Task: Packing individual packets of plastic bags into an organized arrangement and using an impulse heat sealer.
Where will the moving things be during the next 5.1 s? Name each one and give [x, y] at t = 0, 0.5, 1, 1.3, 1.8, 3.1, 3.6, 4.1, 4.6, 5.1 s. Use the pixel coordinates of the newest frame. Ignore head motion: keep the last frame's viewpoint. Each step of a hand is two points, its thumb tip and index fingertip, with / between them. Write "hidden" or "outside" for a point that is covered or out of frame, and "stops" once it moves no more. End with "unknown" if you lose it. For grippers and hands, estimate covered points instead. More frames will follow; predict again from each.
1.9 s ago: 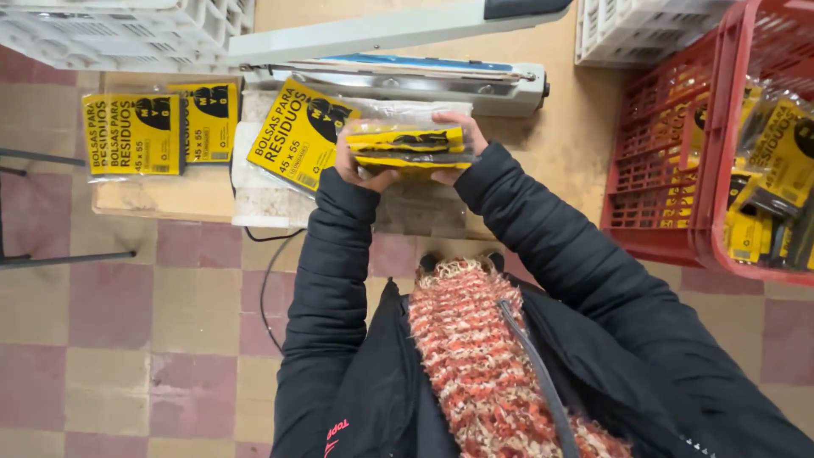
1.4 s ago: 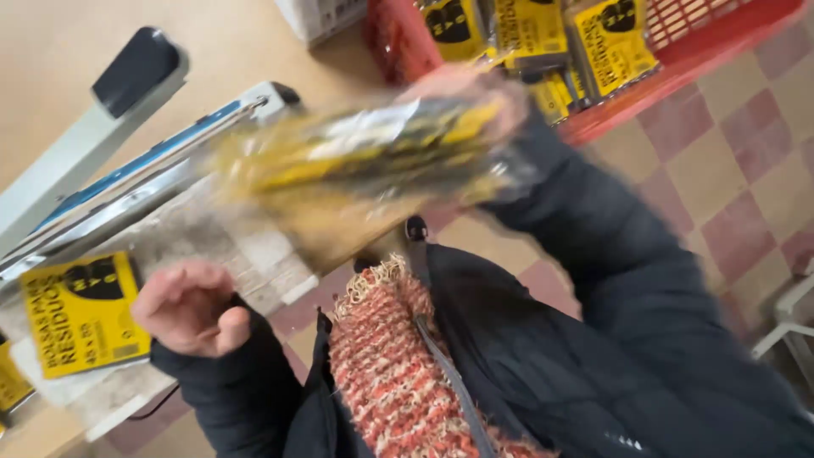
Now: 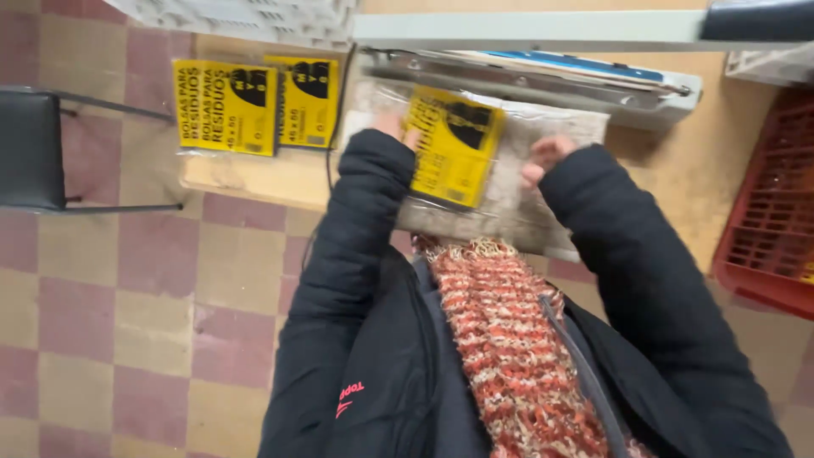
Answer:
yellow trash bag packet: [450, 146] [477, 168] [484, 170] [486, 172] [558, 181] [537, 152] [555, 134] [556, 134] [564, 128] [554, 126]
yellow trash bag packet: [239, 109] [244, 114] [302, 127] [307, 131] [391, 176] [451, 134] [456, 124] [456, 116] [456, 114] [450, 103]
impulse heat sealer with lever arm: [541, 53] [541, 53] [541, 53] [541, 53] [541, 53] [541, 53] [541, 53] [541, 53] [541, 53] [520, 53]
left hand: [409, 131]/[392, 119] [233, 112]/[180, 105] [282, 123]/[265, 109] [285, 114]/[281, 110] [337, 157]/[341, 145] [433, 72]/[429, 69] [446, 137]/[419, 90] [465, 171]/[450, 114] [465, 166]/[443, 108] [463, 160]/[450, 130]
right hand: [530, 174]/[539, 154] [495, 149]/[533, 122] [514, 147]/[533, 131] [528, 158]/[529, 141] [593, 174]/[590, 167] [594, 102]/[600, 104] [570, 140]/[614, 94] [523, 193]/[535, 146] [534, 186]/[546, 142] [608, 56]/[612, 40]

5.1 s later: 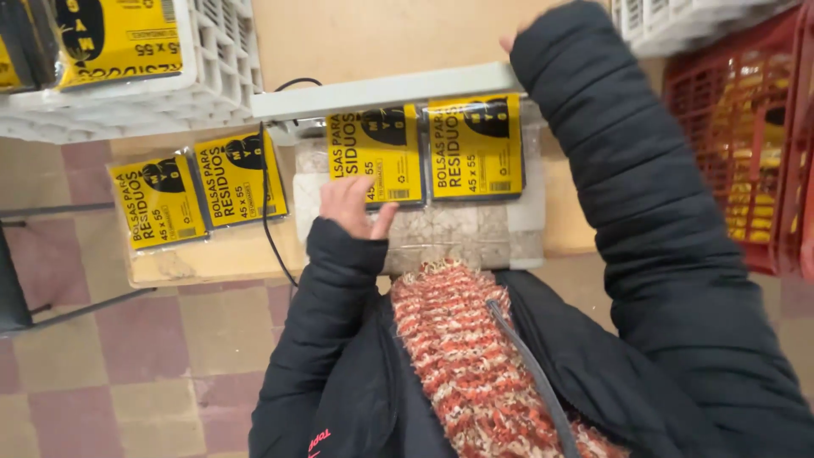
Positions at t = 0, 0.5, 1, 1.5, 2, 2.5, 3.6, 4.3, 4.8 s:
yellow trash bag packet: [476, 146] [476, 146] [476, 146] [476, 146] [476, 146] [476, 146] [455, 142] [433, 147] hidden
yellow trash bag packet: [375, 155] [375, 155] [375, 155] [375, 155] [375, 155] [375, 155] [375, 155] [403, 156] hidden
yellow trash bag packet: [159, 200] [159, 200] [162, 205] [163, 204] [222, 200] [212, 174] [267, 263] [339, 209] [355, 208]
yellow trash bag packet: [240, 178] [240, 178] [240, 178] [240, 178] [240, 178] [217, 180] [269, 243] [350, 186] [363, 189]
impulse heat sealer with lever arm: [420, 92] [416, 112] [401, 104] [399, 102] [407, 104] [405, 84] [430, 92] stops
left hand: [391, 207]/[368, 184] [243, 226]/[253, 244] [161, 212]/[100, 227] [139, 198]/[97, 183] [190, 204]/[179, 193] [173, 173]/[148, 152] [242, 257]/[235, 242] [310, 191]/[318, 172] [336, 203]/[324, 180]
right hand: [504, 72]/[504, 56] [498, 77]/[520, 73] [489, 77]/[517, 69] [483, 72]/[510, 65] [489, 78]/[515, 71] [493, 54]/[513, 50] [449, 140]/[466, 128] [465, 165]/[481, 144] [667, 194]/[679, 160]

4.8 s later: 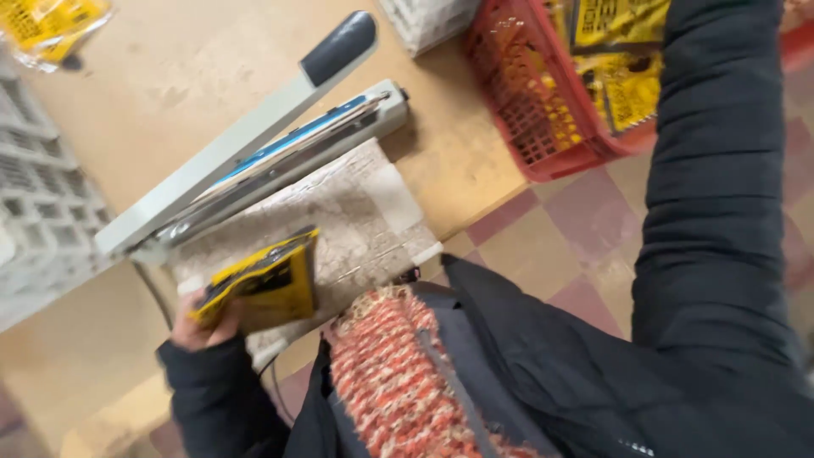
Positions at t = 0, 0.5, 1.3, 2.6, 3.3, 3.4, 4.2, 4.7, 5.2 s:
yellow trash bag packet: [261, 290] [325, 271] [273, 252] [280, 282] [281, 268] [282, 265] [271, 244] stops
yellow trash bag packet: [258, 270] [318, 254] [363, 192] [352, 188] [352, 188] [352, 188] [352, 188] [357, 192] [348, 191]
left hand: [241, 294]/[217, 280] [292, 278]/[275, 267] [203, 223]/[192, 221] [198, 275]/[205, 273] [203, 264]/[208, 263] [203, 263]/[208, 262] [207, 247]/[204, 251] [319, 270]/[286, 228] [312, 267]/[280, 226]
right hand: [503, 149]/[496, 118] [355, 228]/[344, 220] [389, 142]/[388, 130] [307, 222]/[299, 212] [300, 206]/[305, 200] [299, 204]/[305, 201] [282, 185]/[288, 175] [350, 254]/[328, 211] [339, 248]/[318, 209]

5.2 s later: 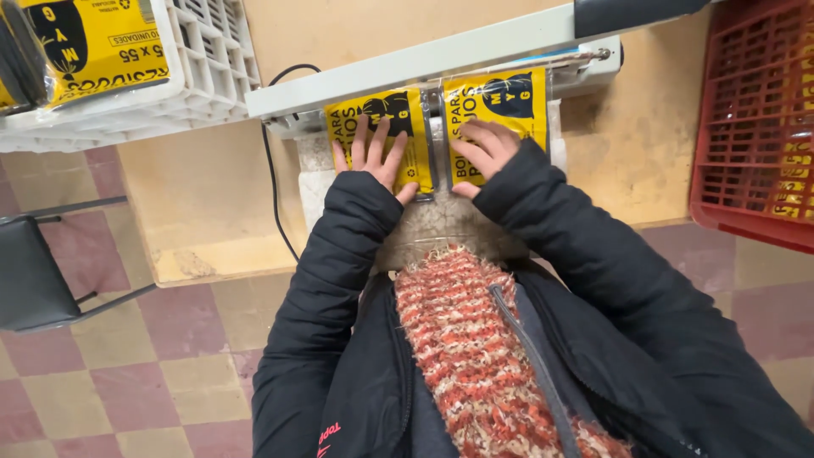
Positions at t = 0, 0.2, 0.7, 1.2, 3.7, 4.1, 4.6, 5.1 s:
yellow trash bag packet: [380, 145] [376, 141] [378, 145] [378, 148] [383, 149] [393, 148] [413, 172] [765, 77]
yellow trash bag packet: [496, 127] [495, 128] [495, 128] [495, 128] [495, 128] [505, 114] [544, 152] [727, 158]
left hand: [416, 189]/[404, 133] [438, 175]/[420, 121] [454, 129]/[433, 86] [445, 133]/[445, 99] [80, 60]/[78, 62] [370, 151]/[330, 140] [387, 184]/[375, 164] [474, 215]/[475, 189]
right hand: [458, 185]/[457, 134] [487, 96]/[488, 70] [496, 16]/[521, 13] [496, 30]/[518, 24] [534, 30]/[535, 21] [523, 121]/[559, 104] [570, 168]/[571, 128] [666, 184]/[703, 149]

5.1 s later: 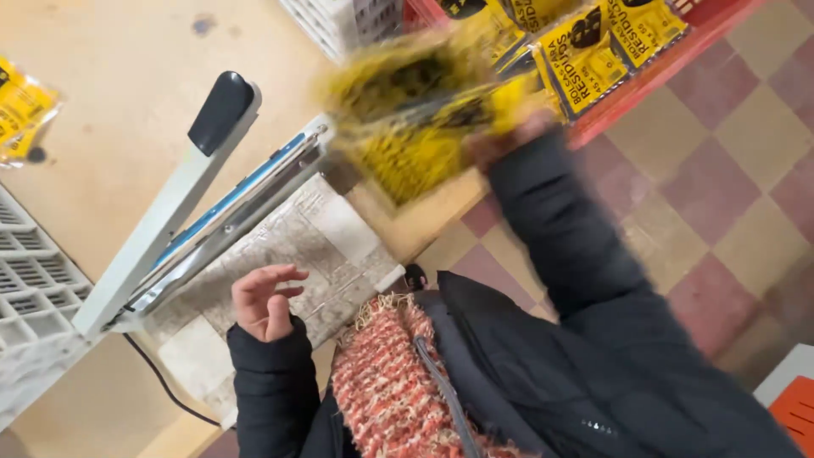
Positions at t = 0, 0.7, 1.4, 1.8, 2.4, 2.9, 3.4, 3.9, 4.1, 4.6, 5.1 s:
stack of yellow bag packets: outside outside outside outside outside outside outside outside outside outside [137, 386]
left hand: [277, 297]/[267, 278] [131, 387]/[154, 406] outside outside outside outside outside outside outside outside [126, 407]/[139, 385]
right hand: [420, 181]/[414, 148] [362, 221]/[327, 197] outside outside outside outside outside outside outside outside [134, 395]/[134, 384]

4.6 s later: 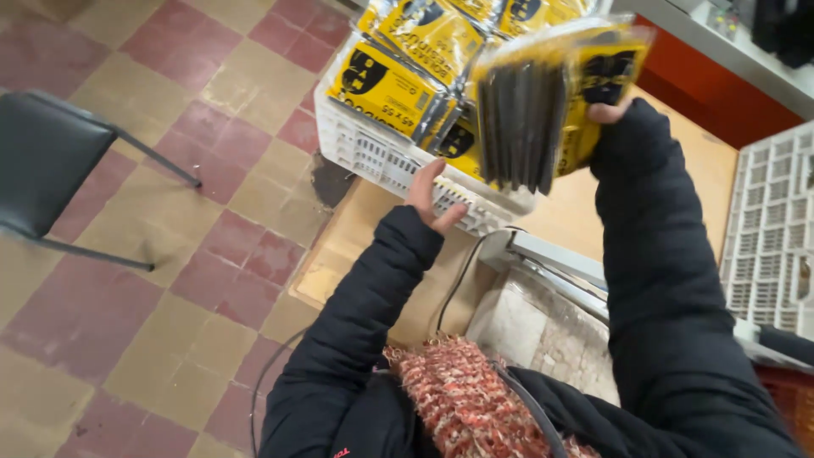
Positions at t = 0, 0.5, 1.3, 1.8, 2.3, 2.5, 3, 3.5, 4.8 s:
stack of yellow bag packets: [557, 108] [429, 270] stops
yellow trash bag packet: hidden hidden [459, 289] [590, 364] [598, 337] [595, 339] [617, 356] [641, 381] [623, 358]
yellow trash bag packet: hidden hidden hidden [443, 270] [443, 270] [443, 270] [402, 262] [403, 258] [575, 335]
left hand: [462, 208]/[439, 163] [395, 260]/[392, 251] [432, 290]/[431, 282] [571, 317]/[566, 315] [543, 295]/[535, 289] [461, 265]/[453, 258] [386, 225]/[372, 219] [383, 227]/[370, 218] [549, 293]/[542, 280]
right hand: [584, 116]/[564, 95] [440, 279]/[435, 269] [478, 291]/[492, 263] [629, 351]/[624, 345] [646, 322]/[643, 326] [645, 326]/[644, 328] [667, 356]/[666, 358] [701, 396]/[703, 397] [667, 343]/[676, 342]

